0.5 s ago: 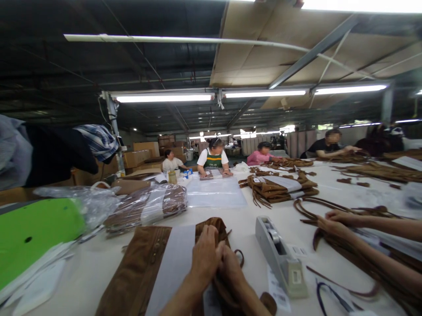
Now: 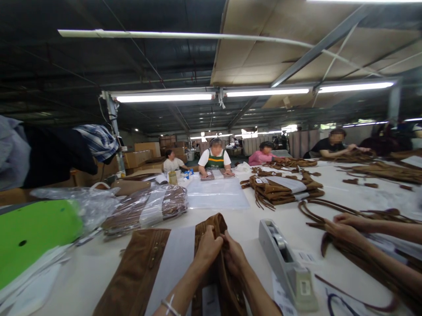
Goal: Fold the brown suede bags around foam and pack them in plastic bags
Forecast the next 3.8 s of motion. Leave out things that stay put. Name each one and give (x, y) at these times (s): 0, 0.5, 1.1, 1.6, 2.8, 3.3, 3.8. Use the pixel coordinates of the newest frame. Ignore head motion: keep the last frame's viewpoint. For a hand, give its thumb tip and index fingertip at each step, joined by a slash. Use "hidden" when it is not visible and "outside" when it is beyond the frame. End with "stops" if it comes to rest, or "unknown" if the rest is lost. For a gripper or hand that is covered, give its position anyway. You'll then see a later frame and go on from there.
brown suede bag with white foam band: (171, 274) (171, 276) (170, 277) (170, 272) (175, 272) (173, 267) (176, 266)
left hand: (218, 240)/(216, 230) (221, 250)/(224, 244) (219, 241)/(222, 237) (219, 225)/(218, 222) (229, 234)/(223, 236) unknown

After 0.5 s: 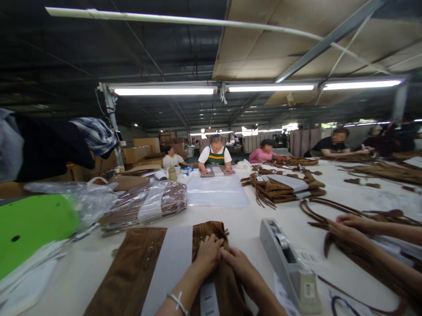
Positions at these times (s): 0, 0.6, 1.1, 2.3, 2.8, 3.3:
brown suede bag with white foam band: (169, 274) (168, 276) (167, 270) (173, 269) (171, 265) (174, 264)
left hand: (221, 248)/(223, 242) (219, 239)/(221, 235) (219, 223)/(217, 220) (229, 232)/(222, 234) unknown

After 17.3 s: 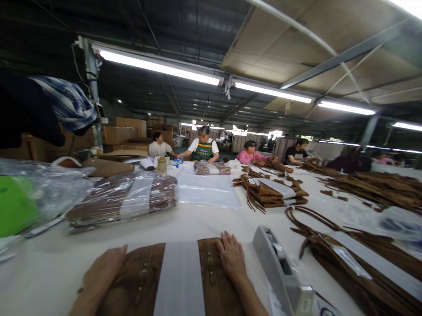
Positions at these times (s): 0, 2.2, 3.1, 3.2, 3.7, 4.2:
brown suede bag with white foam band: (179, 281) (182, 275) (199, 260) stops
right hand: (219, 243)/(221, 235) (221, 219)/(214, 221) (213, 237)/(210, 242) stops

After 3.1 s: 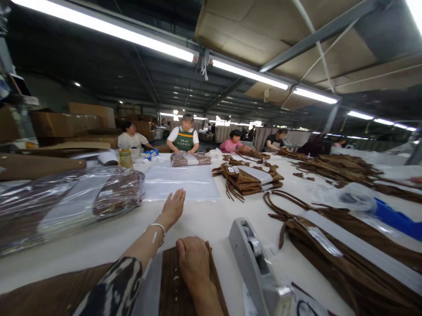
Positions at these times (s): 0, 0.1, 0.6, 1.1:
left hand: (177, 202)/(185, 193) (179, 201)/(186, 193) (183, 203)/(182, 202) (179, 200)/(180, 202)

